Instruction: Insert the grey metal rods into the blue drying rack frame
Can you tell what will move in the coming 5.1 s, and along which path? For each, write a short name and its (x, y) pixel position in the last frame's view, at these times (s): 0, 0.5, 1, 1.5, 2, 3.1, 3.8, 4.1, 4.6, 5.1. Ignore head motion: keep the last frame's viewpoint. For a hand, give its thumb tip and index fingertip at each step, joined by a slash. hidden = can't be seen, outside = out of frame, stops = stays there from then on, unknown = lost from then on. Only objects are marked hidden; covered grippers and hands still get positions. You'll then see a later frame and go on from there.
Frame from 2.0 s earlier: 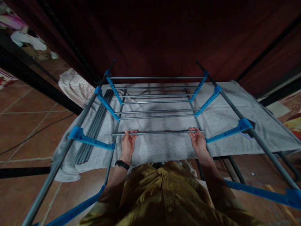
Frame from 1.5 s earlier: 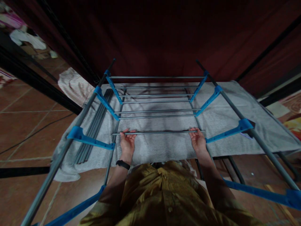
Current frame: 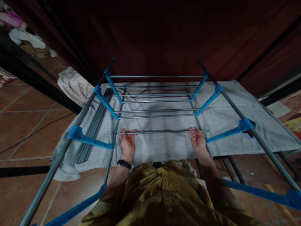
grey metal rod: (163, 131) (163, 131) (164, 131) (165, 131) (167, 131) (172, 129) (175, 129) stops
left hand: (125, 131)/(125, 130) (128, 130)/(129, 133) (126, 130)/(129, 133) (127, 131)/(121, 128) (127, 132)/(125, 131) (133, 132)/(134, 131) (137, 136)/(137, 131) stops
right hand: (197, 129)/(197, 130) (197, 129)/(197, 129) (196, 129)/(196, 130) (197, 129)/(197, 130) (197, 129)/(196, 129) (190, 127)/(190, 128) stops

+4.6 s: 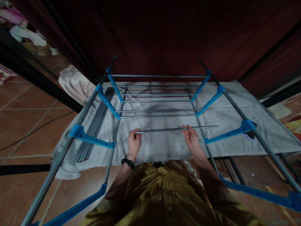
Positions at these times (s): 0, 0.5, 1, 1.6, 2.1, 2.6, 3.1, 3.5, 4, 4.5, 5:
grey metal rod: (177, 129) (177, 129) (177, 129) (178, 129) (178, 129) (179, 128) (182, 126) (182, 124) (183, 120) (184, 118) (183, 117)
right hand: (189, 127)/(189, 127) (188, 127)/(190, 127) (189, 128)/(190, 127) (188, 128)/(190, 128) (189, 128)/(190, 128) (188, 128)/(190, 128) (187, 125)/(188, 125) (183, 122)/(184, 122) (178, 120)/(179, 120) (178, 119)/(179, 118) (176, 118)/(177, 118)

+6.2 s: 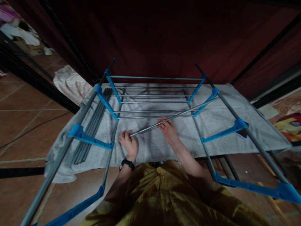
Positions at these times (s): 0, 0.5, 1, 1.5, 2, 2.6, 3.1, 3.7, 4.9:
grey metal rod: (173, 117) (173, 117) (178, 112) (193, 107) (202, 88) (184, 66) (126, 78) (114, 110) (126, 122)
left hand: (131, 137)/(132, 132) (130, 138)/(130, 132) (133, 135)/(135, 132) (143, 135)/(145, 131) (156, 139)/(156, 136) (156, 139)/(157, 134) (158, 134)/(157, 128) (160, 132)/(159, 130) (158, 127)/(154, 126)
right hand: (164, 121)/(164, 119) (162, 121)/(163, 120) (164, 119)/(163, 118) (166, 119)/(166, 118) (162, 125)/(162, 123) (165, 127)/(164, 122) (166, 133)/(164, 127) (168, 139)/(163, 136) (191, 136)/(191, 133)

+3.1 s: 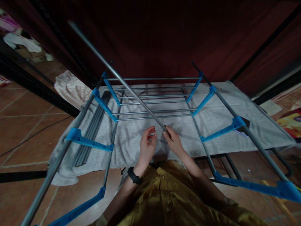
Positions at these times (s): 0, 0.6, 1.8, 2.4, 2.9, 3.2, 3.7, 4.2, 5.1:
grey metal rod: (121, 80) (112, 112) (124, 123) (135, 128) (143, 130) (146, 131) (149, 133) (151, 134) (153, 135)
left hand: (156, 134)/(155, 128) (158, 133)/(157, 131) (155, 128)/(152, 127) (151, 129)/(150, 128) (146, 129)/(147, 129) (141, 128)/(142, 129) (133, 129)/(134, 132) (129, 132)/(129, 134) (129, 136)/(129, 139)
right hand: (163, 134)/(162, 128) (167, 140)/(162, 136) (190, 136)/(190, 133) (192, 135)/(194, 134) (192, 135)/(193, 133) (192, 134)/(193, 133) (192, 134)/(193, 132) (192, 133)/(193, 132) (189, 132)/(190, 131)

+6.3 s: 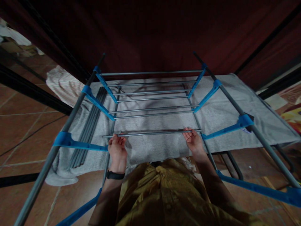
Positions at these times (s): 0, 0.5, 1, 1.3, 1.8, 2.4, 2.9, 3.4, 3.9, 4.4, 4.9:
grey metal rod: (152, 133) (151, 133) (150, 133) (149, 132) (146, 130) (143, 129) (132, 127) (123, 127) (114, 125) (106, 123) (96, 123)
left hand: (116, 134)/(116, 137) (112, 136)/(110, 136) (113, 135)/(100, 132) (111, 133)/(98, 130) (106, 128)/(93, 125) (113, 127)/(108, 124) (127, 127)/(120, 123) (118, 127)/(113, 123) (136, 129)/(128, 123) (139, 129)/(131, 123) (142, 130)/(136, 125)
right hand: (191, 130)/(192, 129) (191, 130)/(192, 130) (192, 130)/(192, 130) (192, 130)/(193, 130) (192, 130)/(193, 130) (192, 130)/(193, 130) (189, 130)/(190, 130) (188, 132)/(190, 131) (186, 132)/(187, 132) (184, 134)/(184, 132) (183, 132)/(182, 136)

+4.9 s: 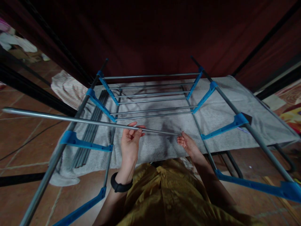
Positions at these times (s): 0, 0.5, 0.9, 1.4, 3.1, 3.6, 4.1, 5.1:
grey metal rod: (99, 123) (92, 122) (90, 119) (88, 113) (110, 73) (144, 70) (158, 69) (176, 99)
left hand: (142, 130)/(136, 125) (145, 131)/(139, 126) (145, 131)/(141, 126) (149, 133)/(145, 127) (158, 144)/(156, 136) (157, 144)/(157, 137) (156, 144)/(157, 139) (145, 146)/(146, 140)
right hand: (182, 133)/(181, 137) (178, 133)/(178, 139) (175, 136)/(176, 137) (171, 139)/(169, 142) unknown

